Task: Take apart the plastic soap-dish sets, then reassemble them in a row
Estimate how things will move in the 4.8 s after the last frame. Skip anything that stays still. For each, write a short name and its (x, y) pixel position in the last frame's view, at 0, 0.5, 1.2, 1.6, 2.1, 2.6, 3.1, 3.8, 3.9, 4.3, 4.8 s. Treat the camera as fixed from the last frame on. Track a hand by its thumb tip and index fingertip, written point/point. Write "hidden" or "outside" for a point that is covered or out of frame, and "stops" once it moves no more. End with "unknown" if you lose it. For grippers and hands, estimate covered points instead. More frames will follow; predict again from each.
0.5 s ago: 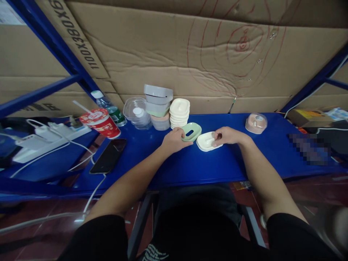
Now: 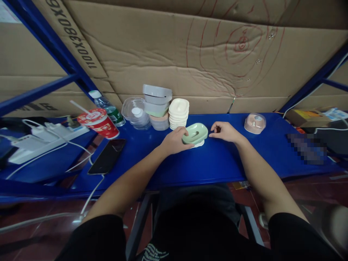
clear plastic lid: (136, 111) (136, 111) (136, 111) (136, 111) (136, 111) (137, 111) (136, 110) (156, 103) (182, 115) (193, 132) (194, 133)
left hand: (191, 145)/(187, 137) (189, 149)/(189, 134) (187, 152)/(190, 131) (190, 149)/(190, 133) (179, 129)/(178, 127) (145, 118)/(140, 117) (140, 111)/(138, 112) (138, 120)/(140, 118) (161, 120)/(163, 122) (184, 123)/(184, 120) (192, 147)/(184, 128)
right hand: (208, 136)/(210, 131) (201, 150)/(199, 127) (201, 148)/(198, 127) (200, 147)/(198, 128) (201, 146)/(198, 128) (201, 146)/(198, 128) (201, 146)/(198, 128) (201, 141)/(201, 119) (201, 140)/(204, 113) (200, 138)/(200, 115) (201, 128)/(196, 121)

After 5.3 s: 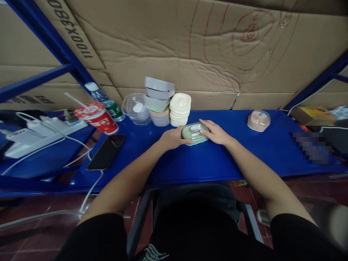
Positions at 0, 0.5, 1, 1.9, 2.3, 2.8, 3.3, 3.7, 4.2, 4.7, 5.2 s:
green soap-dish tray: (195, 135) (198, 134) (231, 115) (241, 118) stops
clear plastic lid: (195, 130) (198, 131) (233, 112) (242, 114) stops
cream soap-dish base: (181, 102) (181, 102) (181, 102) (180, 103) (183, 102) (195, 108) (201, 120) (198, 135) (196, 143) stops
grey soap-dish tray: (160, 84) (160, 84) (160, 84) (160, 84) (160, 84) (160, 84) (160, 84) (160, 84) (176, 93) stops
left hand: (192, 141)/(187, 131) (193, 143)/(186, 128) (191, 143)/(186, 131) (181, 117)/(179, 108) (182, 118)/(181, 113) (187, 124)/(187, 121) (191, 131)/(191, 129) (181, 114)/(179, 107) (186, 104)/(178, 90) (188, 103)/(181, 93) (189, 104)/(182, 95)
right hand: (200, 131)/(197, 119) (202, 142)/(196, 124) (224, 121)/(230, 111) (207, 130)/(209, 117) (207, 130)/(209, 117) (211, 115)/(211, 104) (206, 117)/(207, 112) (202, 130)/(202, 124) (203, 136)/(205, 133) (203, 136)/(203, 130) (203, 136)/(203, 130)

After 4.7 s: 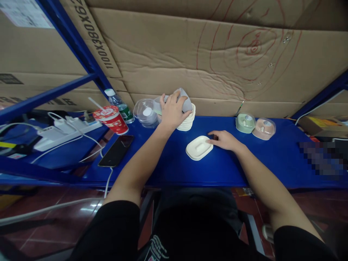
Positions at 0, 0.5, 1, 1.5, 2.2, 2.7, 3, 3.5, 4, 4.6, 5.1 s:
cream soap-dish base: (200, 148) (199, 148) (199, 148) (199, 148) (199, 148) (199, 148) (200, 148) (199, 148) (198, 157) (201, 153) (200, 152)
grey soap-dish tray: (183, 100) (184, 99) (186, 99) (187, 99) (188, 98) (187, 101) (188, 102) (190, 97) (204, 145) (202, 143) (200, 143)
left hand: (193, 110)/(187, 100) (194, 110)/(188, 102) (196, 111)/(189, 102) (196, 110)/(190, 102) (197, 111)/(188, 103) (193, 111)/(188, 104) (191, 111)/(187, 104) (191, 111)/(186, 104) (197, 157)/(196, 147) (193, 157)/(197, 138) (191, 157)/(198, 137)
right hand: (207, 141)/(207, 135) (206, 141)/(207, 135) (206, 141)/(207, 135) (206, 142)/(206, 135) (206, 142)/(206, 135) (206, 142)/(207, 136) (206, 142)/(207, 136) (207, 141)/(207, 135) (211, 130)/(210, 131) (206, 137)/(209, 139) (206, 136)/(208, 139)

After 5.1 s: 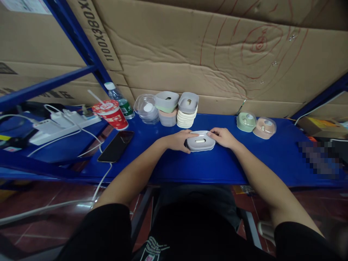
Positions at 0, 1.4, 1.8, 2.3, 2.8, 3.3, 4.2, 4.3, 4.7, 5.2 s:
grey soap-dish tray: (201, 141) (201, 141) (201, 141) (201, 142) (201, 141) (201, 142) (202, 142) (201, 141) (207, 137) (229, 121)
clear plastic lid: (147, 107) (147, 106) (147, 107) (180, 114) (201, 135) (201, 137) (201, 137) (201, 137) (206, 132) (229, 118)
left hand: (191, 154)/(199, 135) (152, 115)/(151, 115) (147, 107)/(146, 106) (169, 108)/(169, 108) (194, 128)/(191, 130) (196, 132)/(192, 136) (194, 131)/(191, 136) (194, 131)/(190, 135) (194, 131)/(189, 137) (196, 137)/(190, 134)
right hand: (208, 134)/(209, 137) (206, 137)/(207, 136) (207, 137)/(207, 136) (208, 133)/(216, 111) (204, 150)/(204, 125) (207, 152)/(205, 127) (207, 153)/(205, 127) (206, 152)/(203, 126) (209, 146)/(206, 128) (219, 129)/(221, 119)

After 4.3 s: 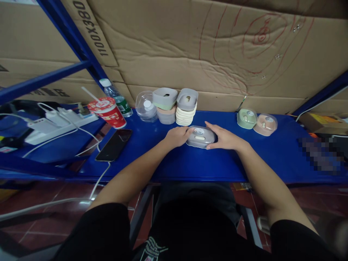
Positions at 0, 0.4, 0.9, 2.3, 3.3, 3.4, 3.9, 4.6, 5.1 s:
grey soap-dish tray: (201, 138) (206, 134) (229, 118) (252, 120) stops
clear plastic lid: (201, 134) (206, 130) (229, 115) (252, 116) stops
grey soap-dish tray: (188, 99) (188, 99) (188, 99) (188, 99) (188, 100) (190, 99) (215, 125) (215, 121) (214, 120)
cream soap-dish base: hidden hidden hidden hidden hidden hidden (187, 104) (197, 116) (206, 142)
left hand: (193, 128)/(190, 133) (194, 129)/(189, 135) (196, 135)/(190, 132) (170, 105)/(160, 97) (183, 114)/(186, 108) (186, 115)/(188, 110) (197, 129)/(201, 120) (186, 123)/(190, 119) (199, 151)/(197, 143)
right hand: (206, 150)/(203, 123) (209, 143)/(206, 125) (219, 127)/(221, 116) (215, 128)/(218, 118) (208, 137)/(209, 125) (208, 135)/(209, 122) (219, 116)/(220, 117) (222, 116)/(224, 109) (219, 126)/(216, 124)

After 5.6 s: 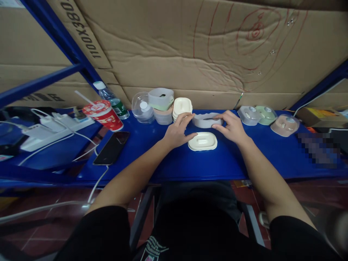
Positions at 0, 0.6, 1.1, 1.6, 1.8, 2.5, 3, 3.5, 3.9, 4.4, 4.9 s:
grey soap-dish tray: (207, 120) (200, 126) (202, 139) (200, 135) (200, 136) (199, 135) (199, 136) (200, 136) (200, 136) (216, 123) (229, 115)
cream soap-dish base: (203, 141) (203, 141) (202, 149) hidden hidden hidden hidden hidden hidden hidden hidden
clear plastic lid: (143, 105) (143, 105) (143, 105) (143, 107) (143, 105) (131, 98) (198, 117) (200, 132) (201, 132) (215, 119) (229, 112)
left hand: (196, 134)/(195, 116) (191, 125)/(185, 108) (195, 137)/(190, 137) (146, 104)/(147, 104) (148, 115)/(147, 113) (135, 99)/(131, 100) (182, 116)/(183, 114) (192, 128)/(189, 134) (192, 129)/(190, 129) (193, 131)/(188, 129) (188, 127)/(184, 113)
right hand: (212, 126)/(212, 120) (204, 142)/(205, 111) (210, 151)/(203, 131) (205, 147)/(203, 125) (205, 147)/(203, 125) (205, 147)/(203, 125) (205, 139)/(213, 104) (203, 145)/(203, 122) (205, 144)/(204, 123) (215, 128)/(219, 116) (216, 126)/(221, 114)

